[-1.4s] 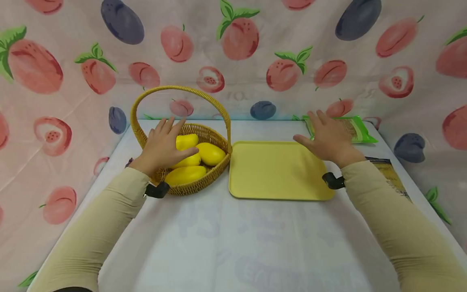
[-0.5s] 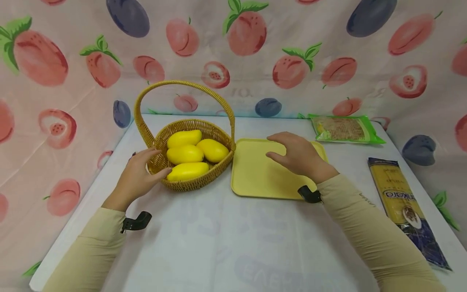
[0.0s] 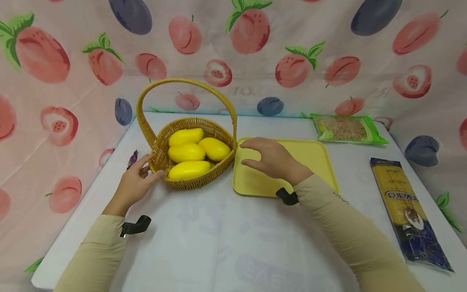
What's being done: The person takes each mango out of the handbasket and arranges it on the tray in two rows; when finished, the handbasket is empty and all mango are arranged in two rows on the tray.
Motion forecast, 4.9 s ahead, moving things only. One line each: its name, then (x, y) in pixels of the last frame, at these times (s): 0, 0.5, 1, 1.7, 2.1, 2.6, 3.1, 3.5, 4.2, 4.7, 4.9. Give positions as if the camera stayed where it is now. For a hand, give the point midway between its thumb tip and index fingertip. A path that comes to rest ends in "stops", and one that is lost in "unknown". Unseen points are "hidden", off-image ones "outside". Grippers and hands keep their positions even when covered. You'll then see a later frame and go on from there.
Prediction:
yellow mango: (189, 170) (189, 170) (189, 170) (185, 170) (183, 170) (183, 170) (184, 168) (184, 166) (187, 153) (196, 151) (206, 153)
right hand: (243, 155) (216, 162) (199, 165) (191, 166) stops

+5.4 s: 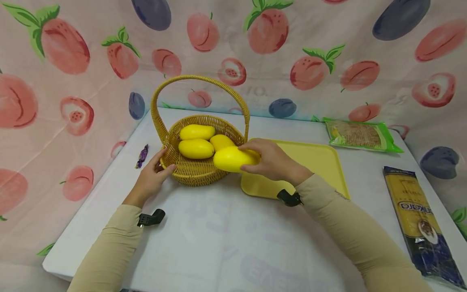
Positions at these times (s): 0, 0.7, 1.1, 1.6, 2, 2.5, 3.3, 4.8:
yellow mango: (236, 159) (264, 159) (269, 152) (266, 145) (265, 144) stops
right hand: (241, 159) (269, 158) (274, 150) (270, 143) (268, 142) (267, 140) (268, 139) (272, 138)

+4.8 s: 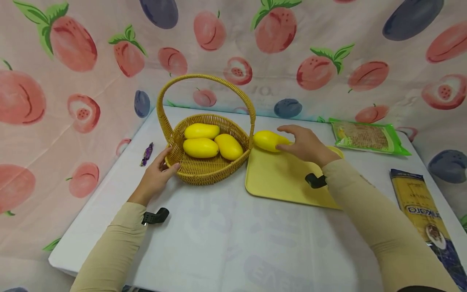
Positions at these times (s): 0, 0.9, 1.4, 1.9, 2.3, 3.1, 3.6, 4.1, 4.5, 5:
right hand: (277, 139) (255, 153) (242, 156) (228, 156) (219, 153) (203, 150) (202, 149) (203, 151) stops

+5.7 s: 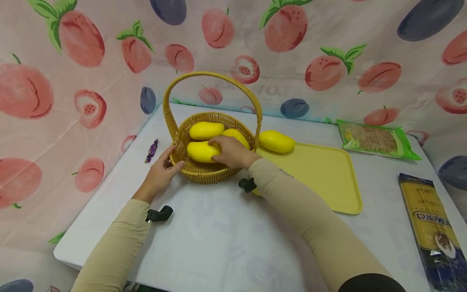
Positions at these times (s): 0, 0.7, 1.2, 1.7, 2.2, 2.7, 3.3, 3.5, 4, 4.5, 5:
yellow mango: (206, 152) (222, 150) (240, 158) (260, 162) (271, 170) (273, 179) (272, 185) (273, 185) (274, 185) (269, 186) (269, 186)
right hand: (211, 151) (230, 149) (249, 158) (270, 163) (280, 168) (282, 178) (281, 183) (281, 184) (282, 183) (282, 180) (257, 165)

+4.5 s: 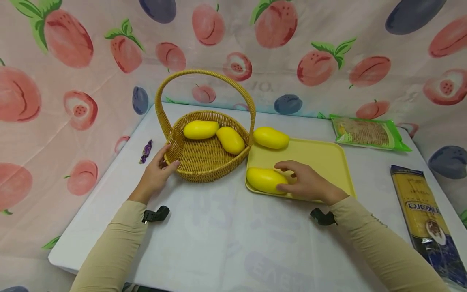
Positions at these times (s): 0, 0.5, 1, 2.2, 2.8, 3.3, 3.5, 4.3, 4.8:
yellow mango: (231, 140) (231, 140) (231, 140) (231, 140) (219, 139) (217, 142) (216, 143) (210, 149) (209, 151)
right hand: (277, 176) (252, 162) (215, 152) (215, 137) (218, 135) (218, 138) (218, 138) (214, 144) (213, 148)

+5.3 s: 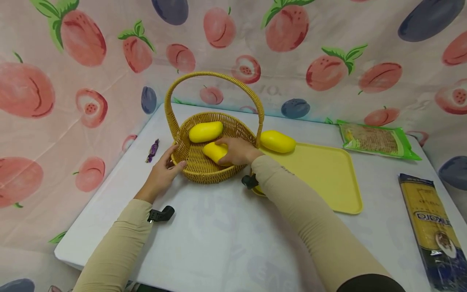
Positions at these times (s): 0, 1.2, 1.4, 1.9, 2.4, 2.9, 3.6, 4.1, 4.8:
yellow mango: (218, 154) (214, 148) (218, 148) (229, 149) (248, 150) (278, 153) (308, 150) (320, 150) (331, 147)
right hand: (217, 152) (217, 148) (221, 148) (234, 149) (252, 150) (283, 152) (312, 149) (324, 149) (336, 147)

